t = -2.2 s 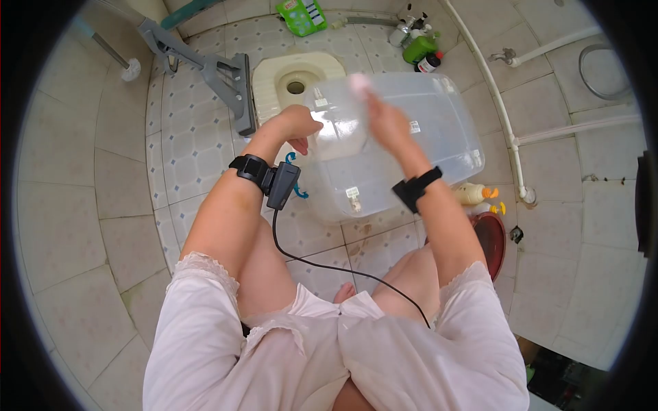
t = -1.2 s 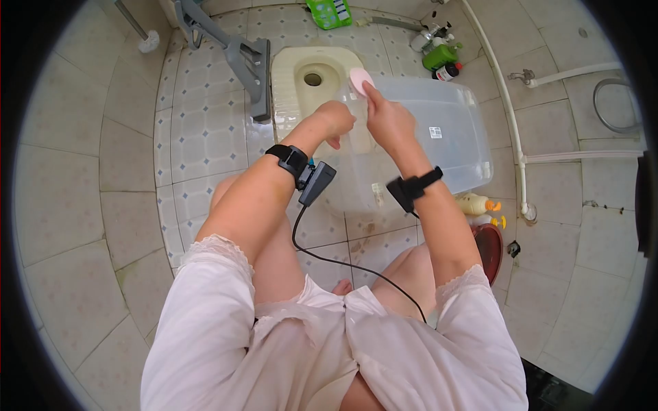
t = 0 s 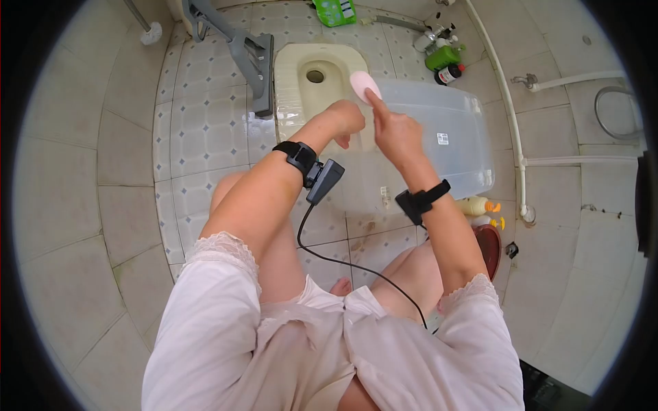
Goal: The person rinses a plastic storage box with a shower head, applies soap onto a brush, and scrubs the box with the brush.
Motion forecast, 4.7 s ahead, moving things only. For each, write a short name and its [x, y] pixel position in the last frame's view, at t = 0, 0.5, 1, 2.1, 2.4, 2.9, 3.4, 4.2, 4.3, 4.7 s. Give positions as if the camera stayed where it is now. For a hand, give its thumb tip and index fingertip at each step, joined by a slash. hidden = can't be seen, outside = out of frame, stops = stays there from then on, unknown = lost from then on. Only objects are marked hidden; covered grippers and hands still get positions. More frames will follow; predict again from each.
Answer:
clear plastic storage box: [413, 148] [412, 148] [412, 148] [410, 146] [410, 146] [413, 147] [412, 144] [419, 136] [423, 133] [426, 131]
pink scrub brush: [370, 97] [385, 106] [386, 97] [399, 101] [397, 97] [382, 107] [373, 86] [420, 165] [426, 142] [409, 167]
left hand: [364, 124]/[349, 134] [360, 125]/[349, 136] [361, 125]/[349, 136] [360, 124]/[348, 134] [358, 125]/[349, 136] [357, 131]/[350, 142] [355, 129]/[350, 140] [362, 112]/[354, 119] [372, 108]/[359, 115] [385, 131]/[351, 105]
right hand: [382, 113]/[376, 95] [390, 122]/[383, 104] [391, 116]/[384, 96] [397, 119]/[392, 100] [399, 114]/[394, 95] [385, 119]/[380, 102] [381, 105]/[376, 88] [423, 178]/[420, 158] [428, 154]/[426, 138] [419, 182]/[415, 161]

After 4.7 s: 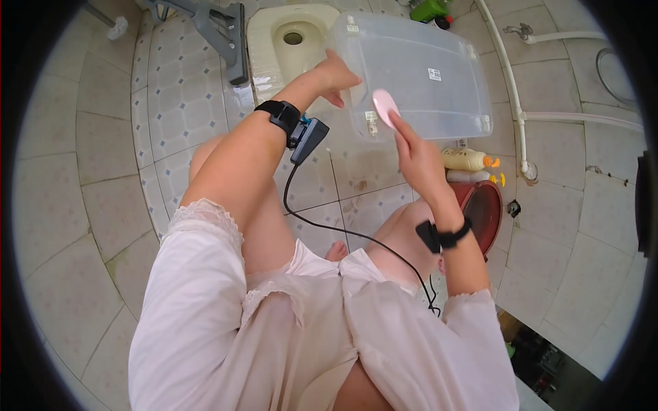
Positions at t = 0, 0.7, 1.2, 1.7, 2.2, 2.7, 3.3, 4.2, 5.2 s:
pink scrub brush: [392, 116] [378, 116] [383, 146] [415, 139] [408, 144] [382, 124] [384, 145] [365, 114] [394, 122]
left hand: [362, 80]/[324, 58] [365, 80]/[330, 63] [364, 77]/[330, 61] [365, 79]/[330, 62] [367, 83]/[330, 64] [363, 73]/[331, 57] [364, 74]/[331, 58] [368, 78]/[335, 64] [369, 76]/[337, 67]
right hand: [404, 132]/[398, 110] [387, 144]/[379, 115] [391, 168]/[384, 140] [415, 161]/[410, 135] [406, 166]/[401, 141] [389, 152]/[385, 124] [386, 162]/[383, 133] [376, 152]/[368, 119] [396, 147]/[396, 120]

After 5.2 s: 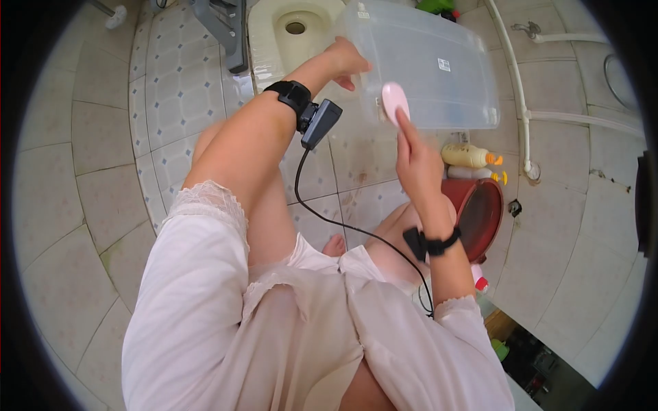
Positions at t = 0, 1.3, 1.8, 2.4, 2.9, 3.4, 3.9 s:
pink scrub brush: [399, 113] [381, 116] [385, 126] [401, 120] [396, 122] [400, 99] [406, 100]
right hand: [401, 139]/[401, 111] [398, 143]/[394, 116] [397, 152]/[393, 125] [403, 141]/[404, 114] [396, 147]/[396, 118] [405, 126]/[405, 101] [402, 117]/[426, 98]

